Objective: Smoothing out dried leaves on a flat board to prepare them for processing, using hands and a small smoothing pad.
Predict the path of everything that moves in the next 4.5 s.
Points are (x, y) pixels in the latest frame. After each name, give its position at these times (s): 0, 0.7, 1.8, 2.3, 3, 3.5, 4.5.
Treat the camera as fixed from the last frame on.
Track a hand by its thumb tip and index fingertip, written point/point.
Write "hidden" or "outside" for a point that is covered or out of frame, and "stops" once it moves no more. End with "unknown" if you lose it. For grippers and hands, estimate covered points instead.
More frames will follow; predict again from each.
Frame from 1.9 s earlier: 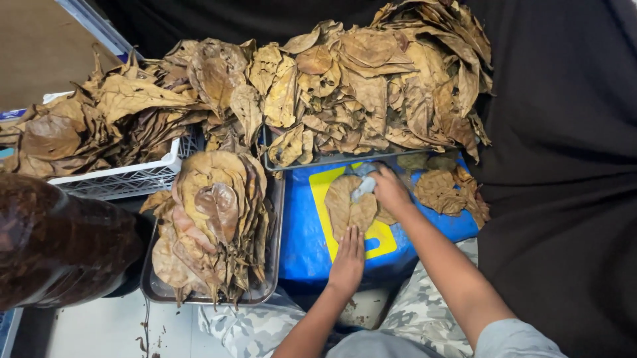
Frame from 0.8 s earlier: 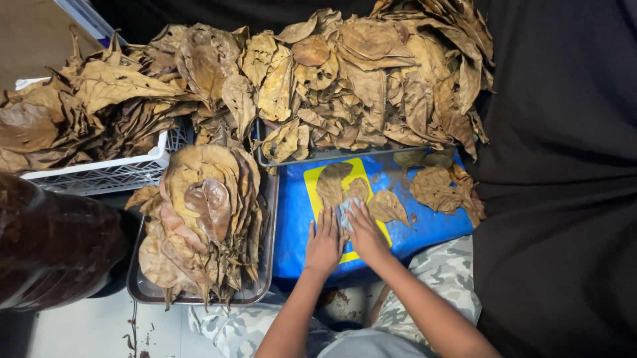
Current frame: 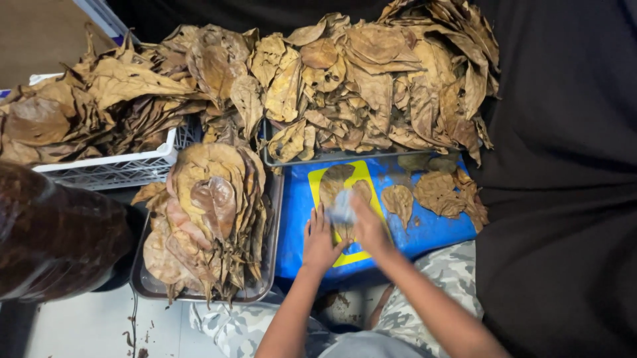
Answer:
gray-blue cloth smoothing pad: (342, 207) (324, 191) (332, 189) (348, 177) (351, 200) (355, 175) (318, 193)
right hand: (357, 222)/(350, 199) (332, 203)/(323, 183) (338, 211)/(328, 190) (345, 189)/(335, 179) (357, 220)/(353, 198) (369, 190)/(364, 171) (329, 203)/(320, 184)

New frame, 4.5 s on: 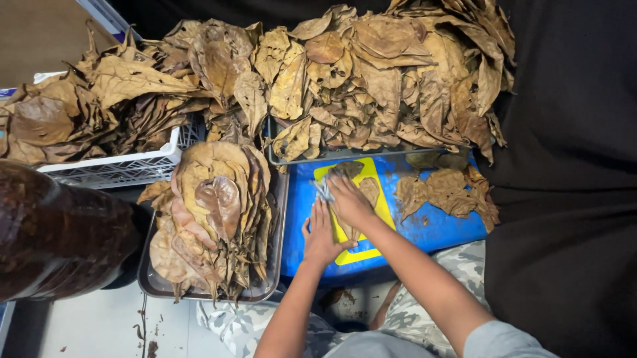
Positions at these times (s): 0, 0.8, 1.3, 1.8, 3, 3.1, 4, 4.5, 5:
gray-blue cloth smoothing pad: (325, 189) (344, 217) (337, 203) (335, 167) (350, 227) (349, 217) (341, 216) (336, 200) (346, 167)
left hand: (358, 243)/(325, 201) (348, 238)/(340, 213) (347, 238)/(333, 208) (354, 238)/(332, 204) (346, 240)/(328, 203) (350, 240)/(330, 202) (349, 233)/(333, 201) (355, 238)/(331, 203) (356, 239)/(330, 200)
right hand: (336, 200)/(328, 180) (357, 228)/(339, 217) (342, 216)/(337, 196) (333, 176)/(339, 175) (356, 228)/(342, 218) (356, 219)/(343, 209) (344, 231)/(338, 207) (343, 209)/(334, 193) (359, 174)/(355, 169)

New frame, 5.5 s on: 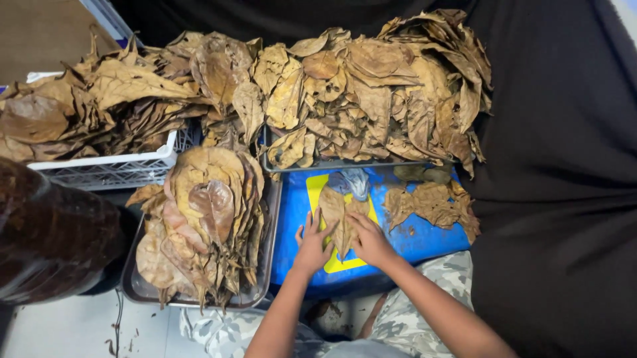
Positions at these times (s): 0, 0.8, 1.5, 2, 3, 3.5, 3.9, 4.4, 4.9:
large tan dried leaf with split tip: (341, 217) (295, 197) (215, 193) stops
small round brown dried leaf: (320, 66) (320, 66) (320, 66) (320, 66) (317, 68) (334, 108) (335, 228) (342, 234) (344, 222)
left hand: (332, 244)/(338, 221) (336, 240)/(322, 218) (334, 241)/(324, 217) (336, 243)/(323, 219) (337, 243)/(324, 218) (336, 245)/(324, 218) (331, 251)/(321, 216) (328, 247)/(333, 223) (336, 241)/(333, 227)
right hand: (358, 240)/(346, 217) (319, 200)/(295, 190) (327, 162)/(329, 140) (334, 89)/(340, 64) (322, 86)/(323, 72) (355, 128)/(342, 109) (350, 249)/(338, 233) (359, 241)/(344, 238) (341, 253)/(338, 231)

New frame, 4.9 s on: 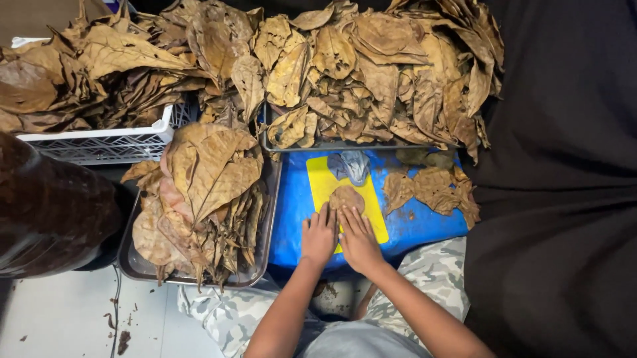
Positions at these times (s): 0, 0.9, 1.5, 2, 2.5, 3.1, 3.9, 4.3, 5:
gray-blue cloth smoothing pad: (349, 166) (352, 164) (343, 214) (336, 191) (351, 174) (343, 211) (356, 172) (340, 218) (326, 181)
small round brown dried leaf: (345, 204) (342, 199) (341, 199) (341, 199) (341, 199) (341, 199) (341, 199) (341, 199) (334, 193)
left hand: (336, 222)/(334, 208) (343, 229)/(337, 214) (329, 226)/(325, 197) (344, 229)/(325, 198) (347, 229)/(332, 200) (344, 230)/(331, 201) (346, 229)/(325, 199) (339, 230)/(324, 199) (347, 231)/(322, 195)
right hand: (341, 234)/(339, 212) (357, 168)/(352, 164) (336, 233)/(336, 223) (333, 204)/(328, 190) (353, 181)/(345, 164) (346, 225)/(336, 213) (350, 186)/(348, 169) (341, 232)/(337, 219) (328, 193)/(322, 179)

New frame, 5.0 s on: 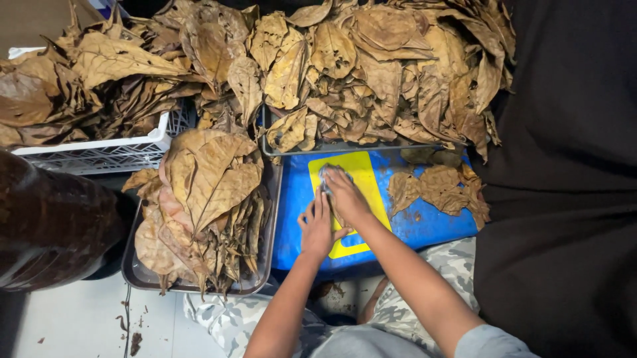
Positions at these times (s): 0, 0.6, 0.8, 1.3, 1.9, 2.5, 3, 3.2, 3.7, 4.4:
gray-blue cloth smoothing pad: (328, 179) (352, 209) (347, 220) (346, 219) (349, 184) (359, 175) (341, 217) (344, 219) (343, 207) (364, 177)
left hand: (351, 230)/(325, 194) (349, 229)/(335, 198) (339, 229)/(335, 196) (339, 230)/(335, 196) (349, 222)/(335, 197) (349, 223)/(334, 198) (339, 226)/(334, 201) (338, 230)/(333, 200) (346, 228)/(334, 203) (346, 223)/(333, 198)
right hand: (332, 191)/(325, 176) (359, 215)/(358, 197) (356, 245)/(347, 206) (358, 230)/(335, 215) (356, 200)/(348, 176) (357, 187)/(349, 173) (339, 232)/(336, 208) (354, 229)/(335, 208) (350, 213)/(336, 195) (365, 185)/(356, 168)

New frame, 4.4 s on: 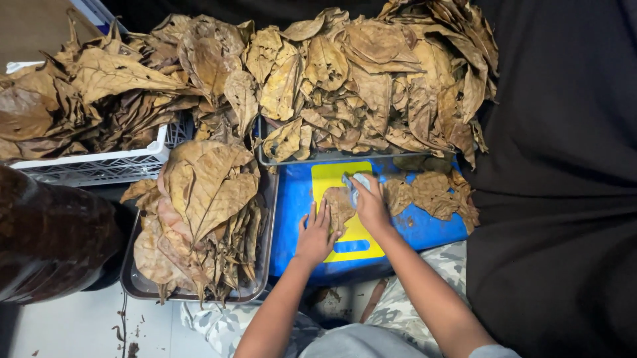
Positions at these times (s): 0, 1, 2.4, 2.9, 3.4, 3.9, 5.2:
gray-blue cloth smoothing pad: (357, 186) (330, 208) (340, 226) (344, 182) (336, 216) (329, 195) (346, 184)
right hand: (359, 193)/(350, 177) (329, 206)/(323, 194) (346, 229)/(329, 219) (348, 188)/(346, 176) (338, 231)/(327, 218) (329, 211)/(321, 197) (345, 195)/(343, 183)

